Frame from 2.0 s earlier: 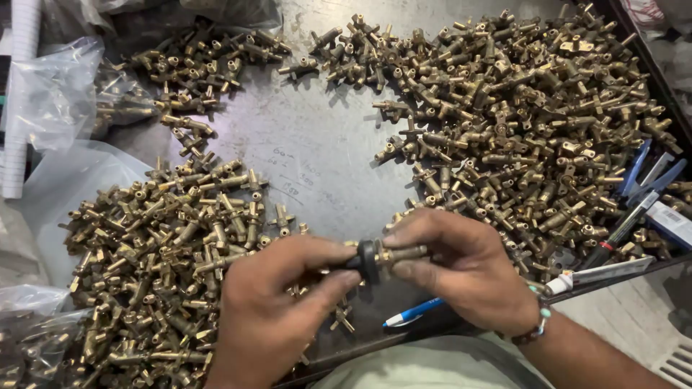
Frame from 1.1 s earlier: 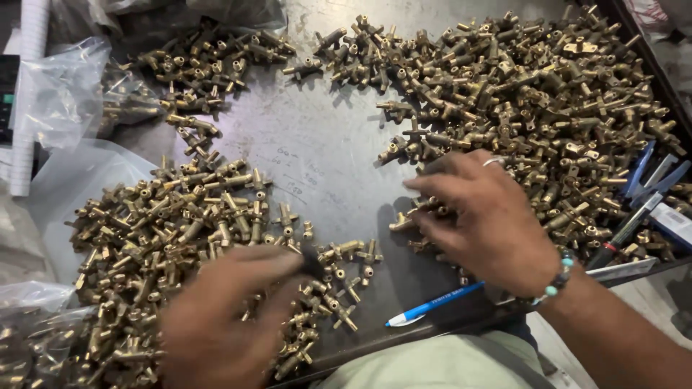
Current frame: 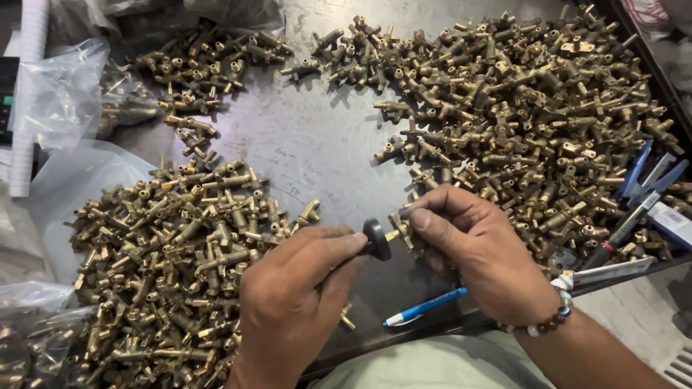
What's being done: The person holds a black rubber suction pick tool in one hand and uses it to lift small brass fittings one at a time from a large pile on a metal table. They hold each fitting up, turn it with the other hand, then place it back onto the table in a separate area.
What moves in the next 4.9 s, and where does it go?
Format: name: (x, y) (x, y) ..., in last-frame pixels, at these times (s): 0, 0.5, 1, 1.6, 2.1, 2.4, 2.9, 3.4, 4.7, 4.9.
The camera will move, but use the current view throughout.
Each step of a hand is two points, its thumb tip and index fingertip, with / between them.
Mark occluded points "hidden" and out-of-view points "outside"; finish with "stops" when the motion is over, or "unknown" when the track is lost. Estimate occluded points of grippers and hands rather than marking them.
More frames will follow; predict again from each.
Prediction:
black rubber knob tool: (374, 240) (375, 255) (292, 266) (251, 246) (358, 239) (363, 274) (289, 280) (236, 253) (363, 269) (364, 266)
brass fitting: (407, 227) (401, 249) (323, 258) hidden hidden hidden hidden hidden hidden hidden
brass fitting: (390, 151) (390, 151) (390, 151) (374, 168) (385, 233) (392, 275) (323, 276) hidden hidden hidden
left hand: (359, 259)/(355, 238) (359, 268)/(360, 253) (275, 289)/(273, 262) (243, 279)/(231, 247) (340, 256)/(333, 235) (343, 283)/(345, 264) (265, 299)/(263, 273) (235, 279)/(230, 255) (350, 288)/(345, 265) (352, 283)/(348, 263)
right hand: (421, 216)/(414, 222) (412, 255)/(406, 239) (352, 255)/(342, 235) (375, 180)/(378, 175) (396, 241)/(391, 229) (396, 297)/(400, 276) (367, 308)/(351, 268) (422, 204)/(420, 188) (406, 248)/(403, 229) (417, 258)/(399, 233)

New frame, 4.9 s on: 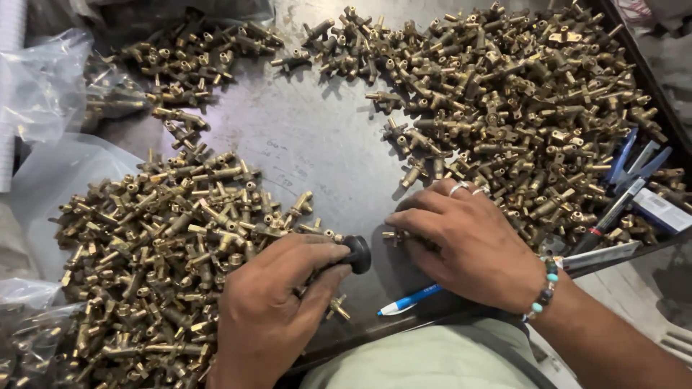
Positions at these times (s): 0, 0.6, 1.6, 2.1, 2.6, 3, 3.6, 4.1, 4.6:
black rubber knob tool: (356, 254) (366, 267) (439, 311) (386, 279) (169, 263) (150, 242) (343, 257) (347, 268) (232, 269)
brass fitting: (403, 234) (400, 234) (463, 306) (411, 276) hidden hidden hidden hidden hidden
brass fitting: hidden hidden hidden hidden hidden (399, 202) (379, 245) (374, 265) (259, 261)
left hand: (344, 272)/(340, 251) (355, 285)/(350, 263) (419, 327)/(416, 302) (365, 296)/(365, 273) (157, 292)/(147, 266) (146, 279)/(128, 253) (327, 277)/(320, 253) (330, 287)/(327, 265) (224, 288)/(218, 263)
right hand: (409, 247)/(392, 223) (397, 248)/(403, 231) (454, 317)/(457, 294) (410, 280)/(402, 270) (406, 200)/(388, 176) (400, 191)/(408, 179) (398, 221)/(393, 241) (384, 274)/(371, 261) (430, 235)/(413, 206)

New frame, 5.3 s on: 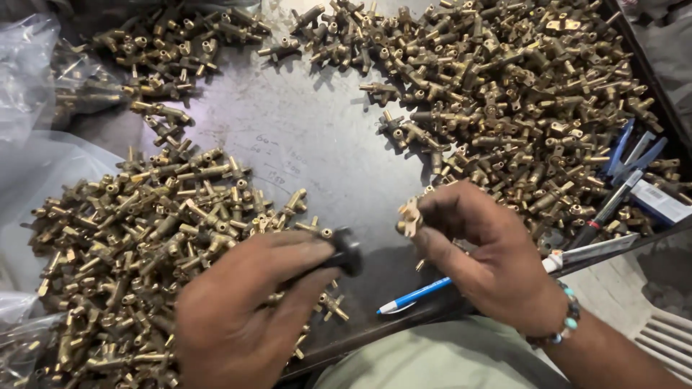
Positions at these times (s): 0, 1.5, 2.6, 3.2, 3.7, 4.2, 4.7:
black rubber knob tool: (345, 253) (371, 257) (157, 244) (361, 249) (361, 267) (277, 264) (255, 252)
brass fitting: (413, 217) (395, 254) hidden hidden hidden hidden hidden
brass fitting: hidden hidden (428, 184) (394, 238) (385, 264) (306, 256) hidden
left hand: (331, 274)/(321, 247) (352, 272)/(351, 254) (139, 267)/(107, 238) (342, 273)/(335, 246) (342, 278)/(343, 258) (262, 292)/(264, 262) (246, 283)/(236, 253)
right hand: (425, 239)/(424, 216) (407, 265)/(396, 238) (423, 202)/(425, 182) (409, 247)/(406, 232) (396, 283)/(395, 264) (409, 241)/(401, 214) (431, 253)/(418, 223)

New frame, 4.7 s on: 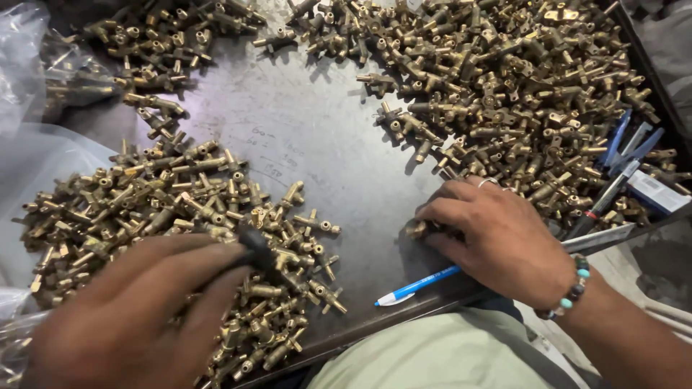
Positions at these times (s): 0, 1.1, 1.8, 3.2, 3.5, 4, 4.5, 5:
black rubber knob tool: (255, 249) (391, 254) (277, 232) (418, 244) (413, 254) (382, 258) (210, 265) (253, 246)
brass fitting: (424, 228) (414, 256) hidden hidden hidden hidden hidden hidden
brass fitting: hidden hidden hidden (436, 238) (432, 256) (401, 256) (243, 250) (274, 151)
left hand: (246, 279)/(236, 249) (372, 271)/(371, 248) (264, 254)/(256, 226) (401, 266)/(401, 242) (395, 274)/(397, 249) (361, 273)/(361, 249) (199, 290)/(192, 265) (235, 266)/(218, 237)
right hand: (431, 248)/(418, 218) (418, 263)/(415, 250) (462, 227)/(448, 194) (445, 210)/(447, 235) (433, 230)/(438, 256) (411, 256)/(404, 261) (492, 244)/(475, 218) (466, 252)/(463, 230)

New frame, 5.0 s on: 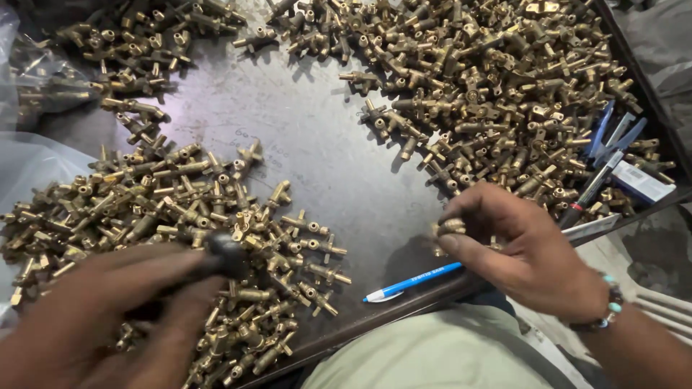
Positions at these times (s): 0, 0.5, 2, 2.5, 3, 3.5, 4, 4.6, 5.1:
black rubber knob tool: (224, 257) (372, 258) (129, 258) (345, 246) (353, 252) (322, 261) (120, 278) (303, 255) (341, 227)
brass fitting: (451, 229) (411, 249) hidden hidden hidden hidden hidden hidden hidden
brass fitting: (410, 146) hidden (394, 173) (375, 235) (374, 244) (342, 253) hidden hidden hidden
brass fitting: hidden hidden hidden (371, 123) (371, 123) (371, 123) (366, 120) (367, 176) (376, 214)
left hand: (206, 279)/(185, 250) (351, 282)/(342, 254) (125, 290)/(102, 263) (329, 267)/(323, 247) (335, 271)/(330, 253) (302, 287)/(299, 262) (117, 315)/(95, 288) (285, 273)/(284, 246) (327, 247)/(319, 221)
right hand: (445, 251)/(442, 229) (431, 259)/(423, 241) (395, 174)/(408, 165) (396, 206)/(385, 226) (391, 233)/(379, 236) (353, 241)/(354, 266) (360, 134)/(378, 119) (376, 183)/(393, 171) (396, 215)/(375, 211)

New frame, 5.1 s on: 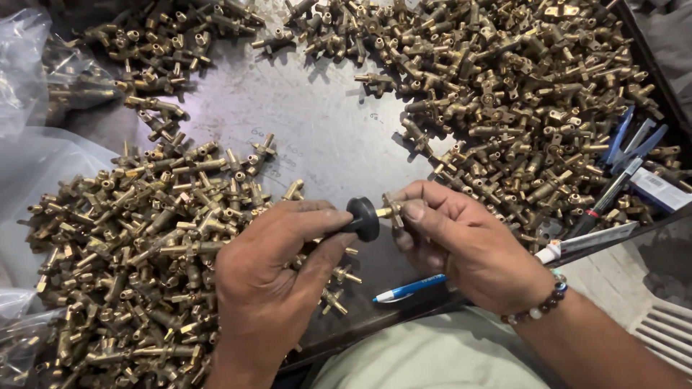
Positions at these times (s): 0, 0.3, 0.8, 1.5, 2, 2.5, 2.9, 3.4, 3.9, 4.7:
black rubber knob tool: (362, 219) (380, 232) (358, 254) (188, 253) (350, 235) (357, 235) (347, 247) (214, 253) (331, 246) (376, 235)
brass fitting: (396, 210) (406, 225) (380, 248) hidden hidden hidden hidden hidden hidden hidden
brass fitting: (417, 138) (417, 138) (417, 138) (400, 158) (373, 222) (381, 228) (367, 245) hidden hidden hidden
brass fitting: hidden hidden hidden hidden (444, 164) (444, 164) (444, 164) (448, 163) (422, 180) (402, 231)
left hand: (348, 238)/(342, 213) (362, 243)/(356, 223) (339, 270)/(336, 247) (169, 290)/(150, 258) (337, 257)/(328, 233) (339, 258)/(334, 237) (327, 263)/(324, 238) (205, 282)/(185, 253) (316, 267)/(305, 241) (358, 254)/(354, 232)
right hand: (415, 212)/(394, 207) (409, 221)/(390, 222) (388, 238)/(392, 269) (397, 155)/(405, 145) (391, 200)/(384, 219) (394, 217)/(379, 221) (372, 239)/(371, 264) (451, 165)/(447, 143) (429, 190)/(429, 167) (417, 225)/(408, 248)

